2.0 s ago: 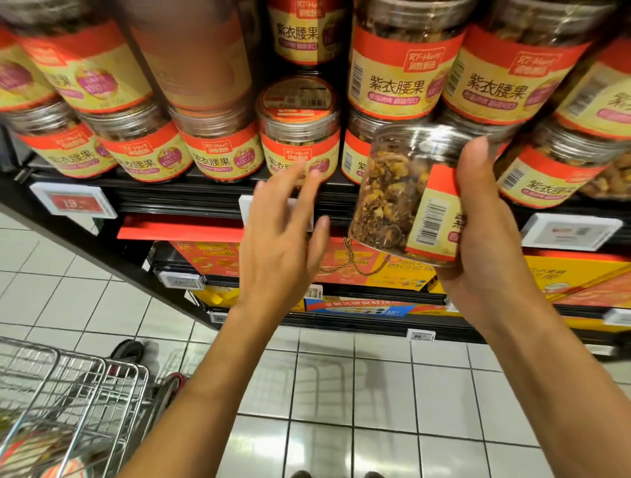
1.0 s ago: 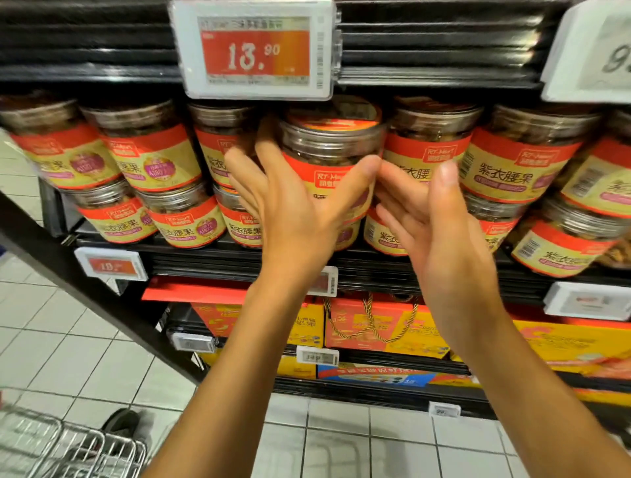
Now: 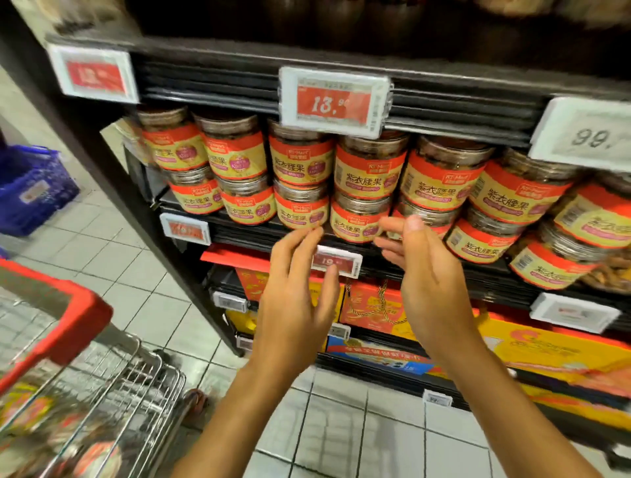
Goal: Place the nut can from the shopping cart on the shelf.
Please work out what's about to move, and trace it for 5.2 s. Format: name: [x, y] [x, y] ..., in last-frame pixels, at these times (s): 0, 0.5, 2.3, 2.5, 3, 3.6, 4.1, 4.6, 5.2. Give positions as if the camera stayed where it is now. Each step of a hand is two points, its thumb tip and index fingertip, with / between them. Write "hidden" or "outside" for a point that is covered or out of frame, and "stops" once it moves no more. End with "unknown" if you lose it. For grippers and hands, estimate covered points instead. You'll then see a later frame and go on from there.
cashew jar with red and yellow label: hidden hidden outside outside outside outside [111, 381] [385, 261] [423, 215]
cashew jar with red and yellow label: hidden hidden outside outside outside outside [342, 393] [536, 292] [533, 317]

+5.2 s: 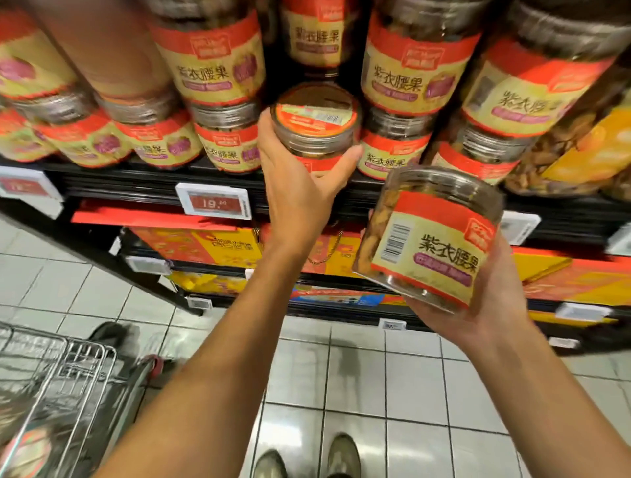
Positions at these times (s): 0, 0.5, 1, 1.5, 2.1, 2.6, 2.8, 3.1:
cashew jar with red and yellow label: [315, 128] [314, 129] [310, 145] stops
cashew jar with red and yellow label: [430, 239] [434, 223] [383, 205] [280, 69] [308, 54] [307, 58] [307, 58] hidden
left hand: [357, 146]/[271, 112] [351, 224]/[327, 179] [311, 165]/[314, 150] [347, 81]/[215, 35] [307, 140]/[266, 90] [170, 256]/[181, 233] outside unknown
right hand: [464, 207]/[430, 219] [469, 195]/[439, 211] [462, 140]/[383, 140] [444, 102]/[360, 89] [397, 69]/[346, 70] [309, 143]/[267, 162] outside unknown

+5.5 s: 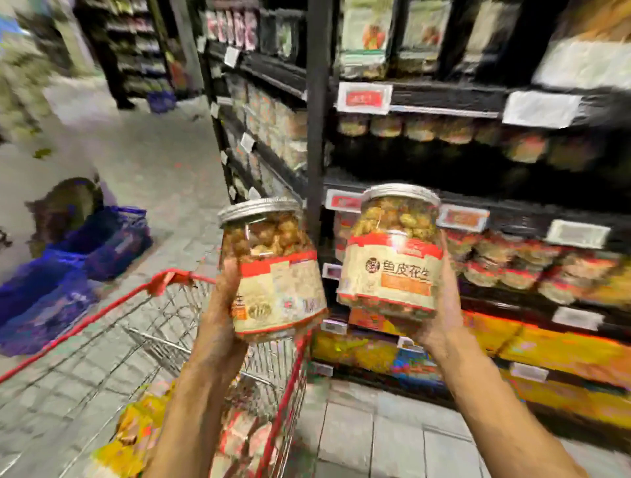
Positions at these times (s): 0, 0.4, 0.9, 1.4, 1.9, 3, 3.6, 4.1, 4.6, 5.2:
silver-lidded jar of coated peanuts: [271, 269] [428, 199] [389, 157] [369, 155] [367, 148] [367, 148] [367, 148] hidden hidden hidden
silver-lidded jar of coated peanuts: [392, 252] [526, 213] [489, 188] [461, 169] [450, 162] [400, 157] [403, 153] hidden hidden hidden
left hand: [236, 279]/[274, 256] [396, 195]/[420, 197] [394, 156]/[369, 153] [371, 168]/[345, 149] [450, 158]/[435, 159] [401, 192]/[382, 170] [344, 258]/[346, 250] outside outside outside
right hand: [432, 245]/[393, 253] [573, 200]/[520, 204] [524, 177]/[483, 180] [495, 159]/[455, 161] [477, 139]/[438, 154] [434, 154]/[415, 159] [396, 216]/[385, 224] [194, 453]/[191, 477] outside outside

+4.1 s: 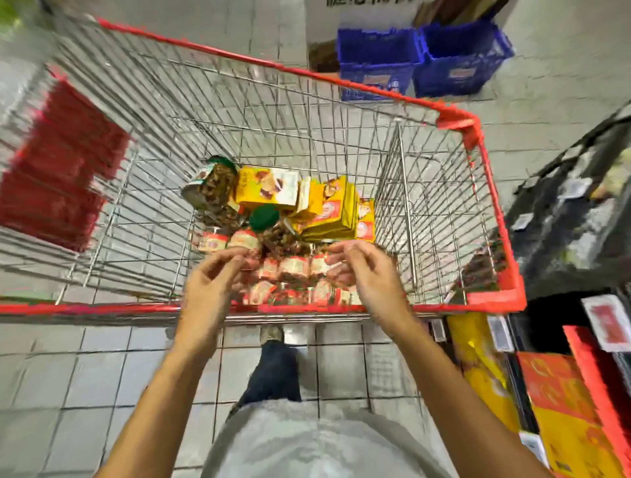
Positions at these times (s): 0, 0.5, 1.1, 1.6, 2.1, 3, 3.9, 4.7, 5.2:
large green-lidded mixed nut jar: [276, 232] [276, 232] [271, 228] [251, 176] [265, 173] [258, 188] [269, 164] hidden hidden
large green-lidded mixed nut jar: [210, 184] [210, 184] [210, 184] [210, 184] [210, 184] [215, 178] [222, 171] outside hidden
left hand: [239, 256]/[248, 252] [254, 242]/[252, 242] [273, 219]/[266, 239] [228, 165]/[253, 173] [243, 163]/[260, 174] [208, 173]/[198, 173] [217, 162]/[228, 174] outside unknown
right hand: [340, 244]/[325, 251] [298, 212]/[297, 224] [288, 215]/[286, 225] [270, 152]/[266, 170] [283, 168]/[282, 186] [264, 179]/[257, 193] [279, 156]/[267, 168] unknown

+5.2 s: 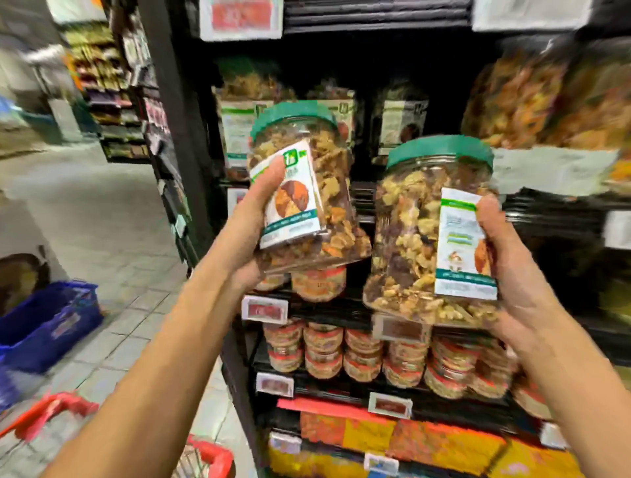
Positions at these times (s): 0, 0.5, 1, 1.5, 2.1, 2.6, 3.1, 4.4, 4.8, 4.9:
large green-lidded mixed nut jar: [434, 232] [469, 173] [465, 143] [438, 115] [417, 110] [415, 121] [399, 121] hidden hidden hidden
large green-lidded mixed nut jar: [306, 187] [341, 113] [330, 120] [324, 120] [324, 120] [324, 120] [324, 120] hidden hidden hidden
left hand: [288, 162]/[321, 179] [338, 79]/[346, 111] [335, 118]/[317, 116] [397, 112]/[441, 125] [380, 85]/[408, 95] [381, 150]/[380, 141] [370, 168]/[360, 146] unknown
right hand: [499, 210]/[424, 213] [527, 142]/[466, 155] [514, 110]/[449, 119] [438, 86]/[406, 124] [412, 73]/[401, 106] [460, 124]/[421, 142] [431, 135]/[412, 134] outside unknown

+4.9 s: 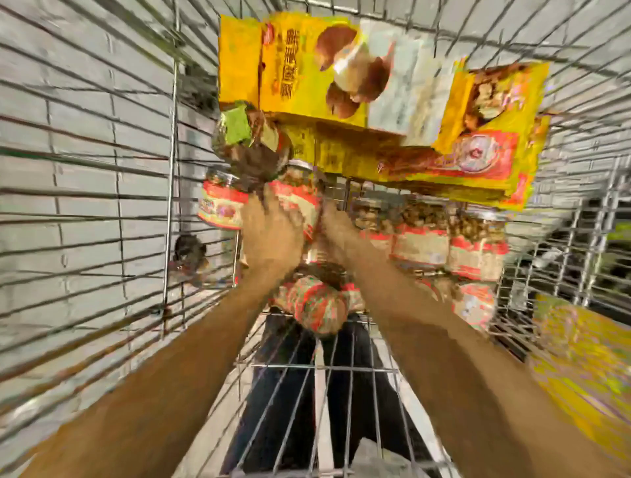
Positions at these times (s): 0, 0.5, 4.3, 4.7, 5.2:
silver-lidded jar of coated peanuts: [294, 200] [380, 211] hidden hidden hidden
cashew jar with red and yellow label: [251, 141] [251, 141] outside outside outside
left hand: [286, 209]/[262, 192] [378, 272]/[386, 252] outside outside unknown

